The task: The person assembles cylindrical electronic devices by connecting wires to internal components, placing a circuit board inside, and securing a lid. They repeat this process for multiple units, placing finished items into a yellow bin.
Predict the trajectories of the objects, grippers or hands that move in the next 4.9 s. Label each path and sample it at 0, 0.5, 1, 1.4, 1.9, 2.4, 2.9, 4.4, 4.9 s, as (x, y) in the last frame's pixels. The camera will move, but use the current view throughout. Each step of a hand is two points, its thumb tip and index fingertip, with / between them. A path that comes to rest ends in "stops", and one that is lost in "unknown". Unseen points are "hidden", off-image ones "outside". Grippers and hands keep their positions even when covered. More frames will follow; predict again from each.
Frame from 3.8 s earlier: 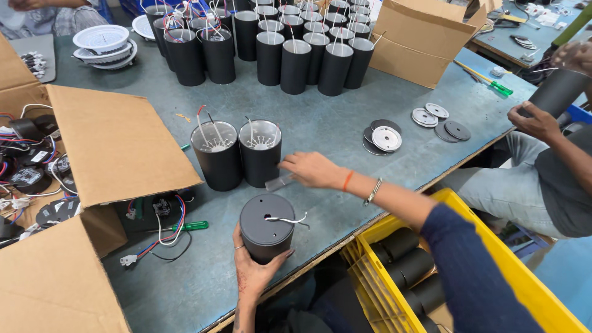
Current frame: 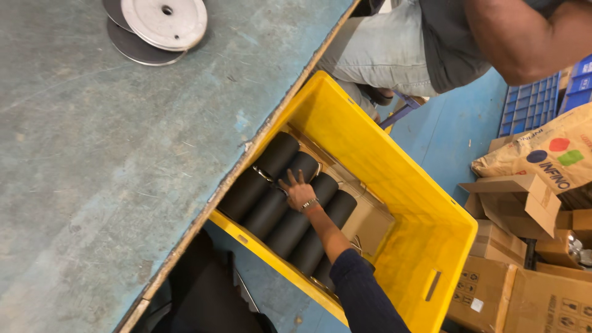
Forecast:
black cylindrical lamp with lid and reflector: (300, 172) (303, 167) (298, 195) (296, 274) outside outside outside (319, 181) (304, 181)
right hand: (289, 198)/(278, 176) (306, 165)/(312, 162) (310, 188)/(312, 182) (315, 246)/(314, 230) outside outside outside (320, 200)/(306, 155) (308, 194)/(283, 165)

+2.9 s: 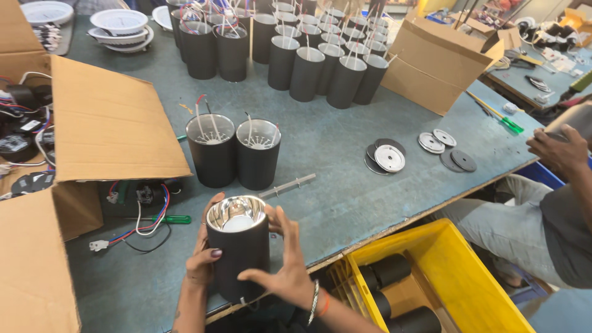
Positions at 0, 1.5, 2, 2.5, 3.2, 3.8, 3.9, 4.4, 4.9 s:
black cylindrical lamp with lid and reflector: (240, 248) (427, 261) (401, 285) (398, 293) stops
metal bar tool with two pins: (288, 186) (288, 186) (288, 186) (288, 186) (288, 186) (293, 192) (316, 191) stops
open black cylindrical lamp housing: (258, 154) (258, 154) (258, 154) (258, 154) (258, 154) (258, 154) (258, 154) (254, 163) (258, 224)
round black driver with wires: hidden hidden hidden hidden hidden (127, 200) (134, 200) (176, 215) (207, 257)
right hand: (239, 277)/(283, 204) (422, 284)/(420, 241) (400, 302)/(385, 267) (382, 296)/(367, 275) (361, 199)/(364, 194) (301, 192)/(301, 175) (294, 187)/(300, 162) (246, 170)/(270, 128) (254, 238)/(287, 184)

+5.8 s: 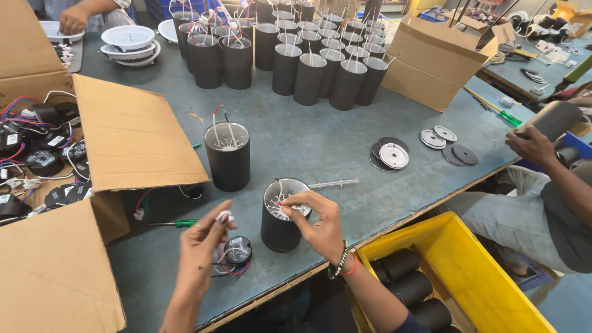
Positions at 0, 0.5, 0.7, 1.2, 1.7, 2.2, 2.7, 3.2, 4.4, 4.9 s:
round black driver with wires: (238, 251) (246, 255) (245, 255) (246, 259) (247, 256) (248, 254) (246, 256) (246, 257) (248, 257) (267, 269)
left hand: (223, 221)/(228, 206) (258, 221)/(270, 216) (254, 221)/(265, 215) (258, 229)/(265, 228) (262, 223)/(271, 227) (242, 223)/(251, 223) (245, 221)/(252, 221) (253, 223)/(260, 225) (249, 274)/(245, 238) (274, 284)/(260, 247)
right hand: (286, 208)/(286, 201) (283, 220)/(281, 213) (283, 221)/(281, 214) (279, 225)/(278, 221) (275, 230)/(273, 224) (274, 200)/(271, 192) (270, 219)/(266, 213) (271, 222)/(267, 215) (292, 253)/(288, 243) (291, 285)/(278, 257)

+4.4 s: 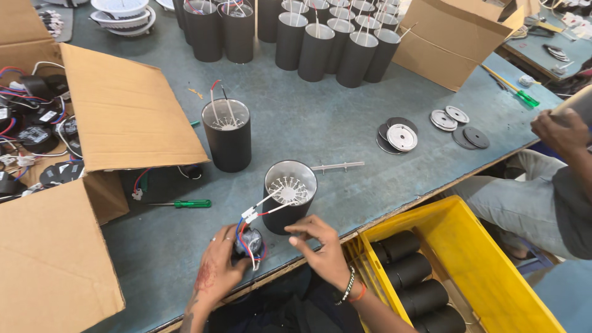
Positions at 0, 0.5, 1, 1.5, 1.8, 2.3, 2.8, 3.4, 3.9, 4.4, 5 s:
open black cylindrical lamp housing: (288, 197) (288, 197) (288, 197) (288, 197) (288, 197) (272, 192) (252, 187) (248, 187) (261, 205) (258, 210) (258, 210)
round black driver with wires: (248, 242) (267, 255) (250, 260) (311, 258) (325, 239) (292, 257) (303, 227) (301, 223) (315, 235) (324, 194) (260, 197)
left hand: (248, 259)/(244, 224) (273, 270)/(260, 234) (267, 278)/(244, 241) (312, 273)/(298, 250) (284, 240)/(287, 211) (287, 212)/(281, 198) (271, 205)/(266, 183) (262, 205)/(264, 185) (275, 222)/(276, 209) (243, 188)/(249, 180) (243, 177)/(252, 173)
right hand: (293, 240)/(288, 230) (291, 272)/(278, 243) (314, 242)/(307, 233) (307, 282)/(311, 245) (348, 252)/(325, 239) (309, 244)/(308, 246) (328, 207)/(319, 205) (297, 238)/(292, 207) (309, 260)/(309, 218) (328, 222)/(315, 167) (260, 219)/(256, 175)

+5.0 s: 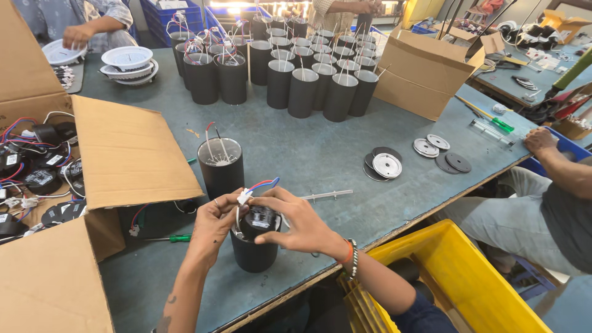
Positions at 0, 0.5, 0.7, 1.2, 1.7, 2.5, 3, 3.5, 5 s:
left hand: (241, 204)/(249, 200) (229, 208)/(235, 187) (244, 226)/(236, 182) (269, 221)/(256, 178) (249, 200)/(244, 176) (245, 201)/(241, 188) (245, 209)/(248, 205) (249, 207)/(254, 203) (253, 248)/(254, 234)
right hand: (259, 243)/(254, 200) (259, 237)/(254, 226) (271, 224)/(272, 219) (257, 218)/(254, 210) (260, 176)/(262, 174) (266, 200)/(258, 186) (267, 214)/(261, 198) (269, 213)/(267, 204) (248, 230)/(239, 221)

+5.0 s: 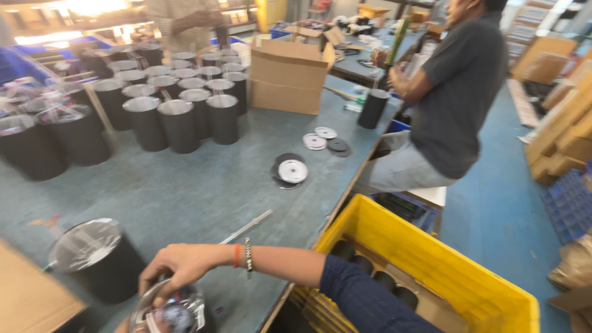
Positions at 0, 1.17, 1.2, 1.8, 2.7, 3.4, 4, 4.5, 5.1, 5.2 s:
round metal lid with centre hole: (292, 171) (292, 171) (292, 171) (292, 171) (292, 171) (292, 171) (279, 172) (269, 162) (197, 249) (189, 258)
left hand: (178, 319)/(174, 303) outside/(178, 316) outside/(180, 320) outside outside/(92, 331) (131, 313)/(129, 298) (151, 310)/(158, 291) (169, 304)/(167, 286) (184, 288)/(178, 282) (184, 288)/(176, 283)
right hand: (161, 307)/(146, 302) (193, 324)/(166, 318) (191, 329)/(163, 325) (160, 294)/(153, 300) (154, 296)/(149, 302) (156, 290)/(148, 303) (271, 188)/(268, 166) (265, 167)/(260, 147) (236, 232)/(183, 249) (228, 235)/(177, 252)

